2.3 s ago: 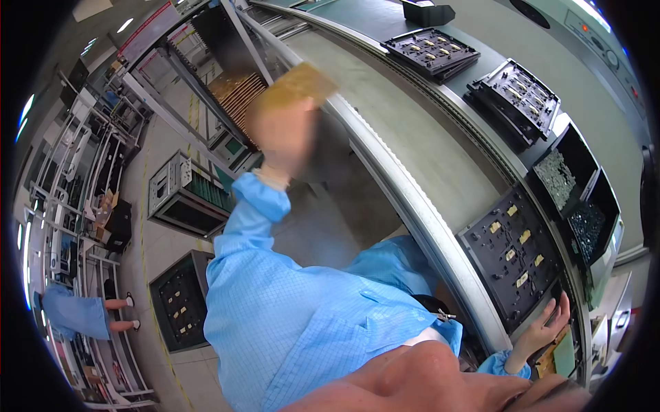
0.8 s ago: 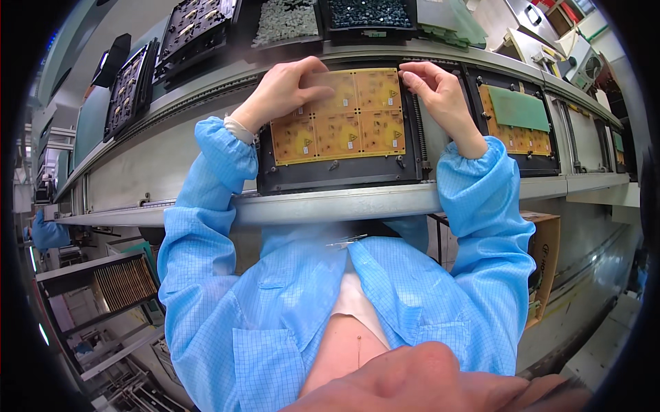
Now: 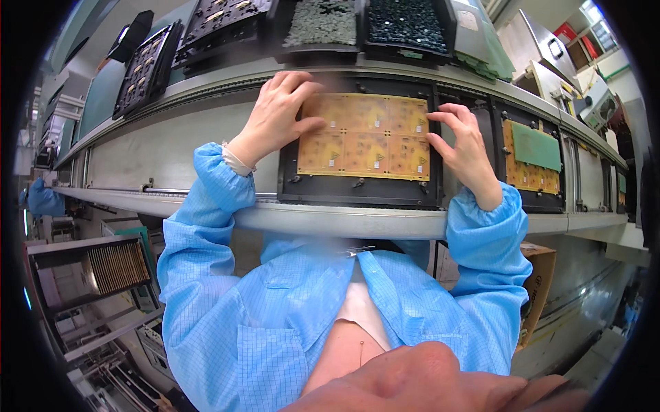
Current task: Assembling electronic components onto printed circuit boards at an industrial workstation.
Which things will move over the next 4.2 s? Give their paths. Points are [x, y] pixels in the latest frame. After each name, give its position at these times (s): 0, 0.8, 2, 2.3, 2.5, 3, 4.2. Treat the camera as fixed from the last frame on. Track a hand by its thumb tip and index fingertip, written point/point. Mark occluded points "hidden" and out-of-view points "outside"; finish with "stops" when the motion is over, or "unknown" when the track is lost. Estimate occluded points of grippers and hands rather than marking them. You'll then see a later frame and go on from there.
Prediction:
yellow circuit board panel: [364, 136] [346, 161] stops
left hand: [324, 121]/[322, 88] [281, 150]/[283, 134] [267, 227]/[262, 212] [257, 211]/[261, 208] [260, 210]/[266, 205] [271, 203]/[272, 199] [346, 205]/[351, 199]
right hand: [431, 139]/[433, 118] [442, 157]/[437, 141] [432, 181]/[435, 172] [420, 244]/[425, 233] [417, 237]/[421, 231] [429, 215]/[423, 208] [361, 116]/[362, 112]

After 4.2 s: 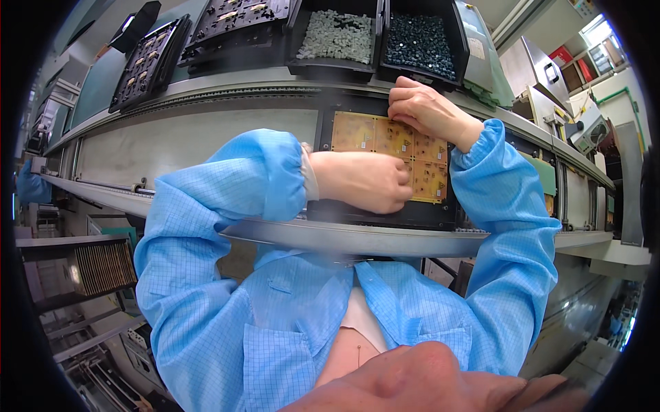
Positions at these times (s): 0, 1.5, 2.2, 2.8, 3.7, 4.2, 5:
black board carrier tray: [389, 160] [389, 160] [397, 163] [333, 163] [324, 170] stops
left hand: [384, 197]/[388, 191] [330, 115]/[337, 112] [335, 122]/[329, 102] [269, 135]/[265, 94] [350, 47]/[349, 47] [352, 44]/[347, 35] [344, 116]/[348, 110]
right hand: [397, 120]/[398, 116] [449, 125]/[456, 119] [455, 128]/[457, 127] [433, 104]/[436, 100] [414, 56]/[416, 54] [409, 52]/[406, 46] [407, 98]/[409, 94]

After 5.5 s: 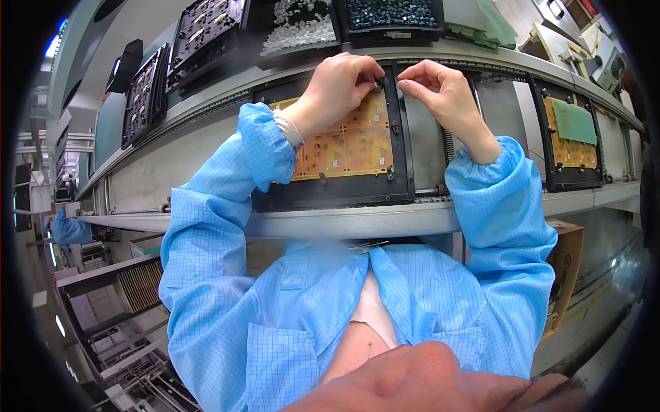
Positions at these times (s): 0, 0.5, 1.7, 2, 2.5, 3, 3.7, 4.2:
small white connector: [377, 82] hidden hidden [336, 95] stops
small white connector: hidden hidden hidden hidden [295, 33] [285, 66] [315, 80] [348, 113]
small dark capacitor: [397, 79] [399, 83] [362, 94] [351, 98] [317, 115] [343, 97] [335, 95] [294, 114]
left hand: [370, 83]/[378, 74] [376, 88]/[381, 80] [314, 35]/[312, 31] [324, 28]/[313, 31] [290, 38]/[293, 35] [278, 66]/[289, 81] [315, 91]/[315, 92] [346, 119]/[341, 112]
right hand: [401, 85]/[402, 79] [400, 87]/[400, 81] [408, 93]/[402, 84] [411, 95]/[402, 88] [391, 107]/[385, 101] [407, 95]/[405, 91] [401, 90]/[404, 87] [355, 115]/[353, 109]

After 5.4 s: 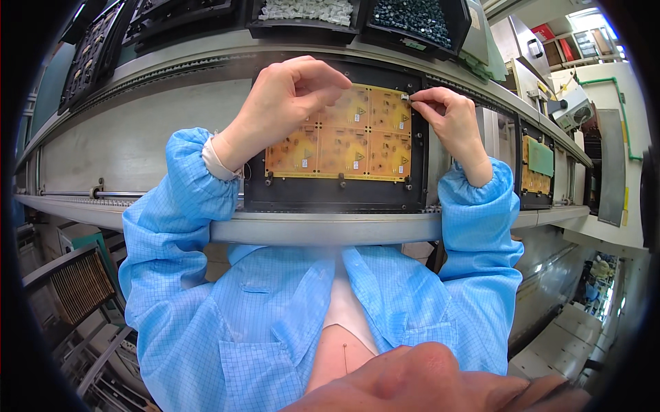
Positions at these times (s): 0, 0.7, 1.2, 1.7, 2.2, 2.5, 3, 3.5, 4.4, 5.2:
small white connector: hidden hidden [333, 90] hidden hidden hidden hidden hidden hidden [423, 136]
small dark capacitor: hidden hidden hidden hidden hidden hidden hidden [439, 59] [423, 94] [434, 99]
left hand: [336, 92]/[345, 87] [334, 97]/[343, 92] [329, 96]/[337, 85] [329, 98]/[337, 88] [338, 96]/[345, 90] [358, 104]/[357, 101] [385, 86]/[382, 79] [380, 113]/[378, 106] [389, 129]/[384, 121] outside
right hand: [416, 102]/[415, 97] [426, 108]/[423, 102] [420, 110]/[418, 103] [442, 108]/[439, 96] [420, 11]/outside outside outside [440, 65]/[436, 54] [427, 100]/[425, 90] [438, 102]/[434, 97]

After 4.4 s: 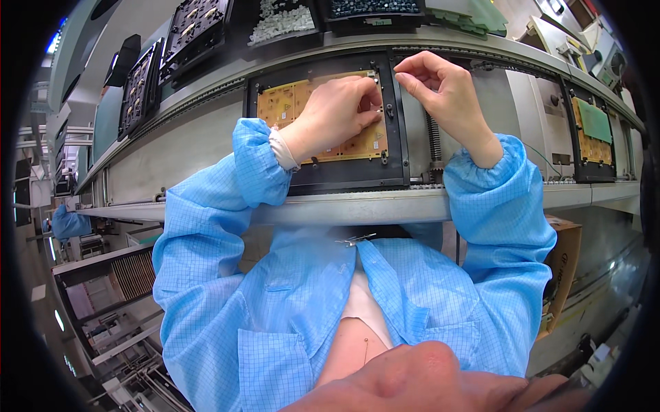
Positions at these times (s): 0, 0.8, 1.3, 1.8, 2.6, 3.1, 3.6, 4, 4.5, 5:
small dark capacitor: [396, 73] [417, 76] [410, 81] [414, 85] [403, 116] [410, 117] [406, 115] [420, 118] [415, 118] [409, 118]
left hand: [376, 115]/[372, 108] [313, 10]/[310, 10] [328, 10]/[325, 7] [311, 9]/[316, 5] [329, 103]/[332, 94] [337, 107]/[342, 99] [343, 116]/[346, 108] [338, 112]/[332, 104] [333, 109]/[329, 103] [322, 100]/[328, 98]
right hand: [400, 77]/[399, 69] [422, 79]/[419, 75] [418, 85]/[417, 80] [422, 89]/[418, 85] [418, 117]/[409, 110] [426, 118]/[423, 116] [419, 120]/[418, 111] [432, 121]/[434, 114] [432, 121]/[430, 116] [424, 120]/[427, 115]

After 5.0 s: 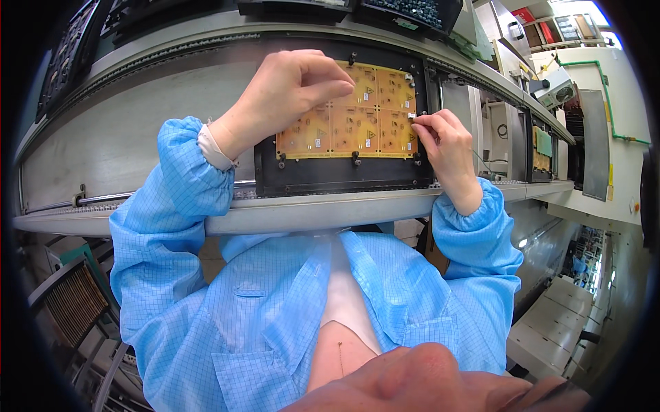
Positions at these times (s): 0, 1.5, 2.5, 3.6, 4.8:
left hand: [344, 89]/[346, 87] [352, 66]/[349, 65] outside outside [310, 28]/[318, 22]
right hand: [419, 123]/[422, 120] [401, 10]/[404, 9] outside [387, 80]/[381, 75] [393, 79]/[392, 72]

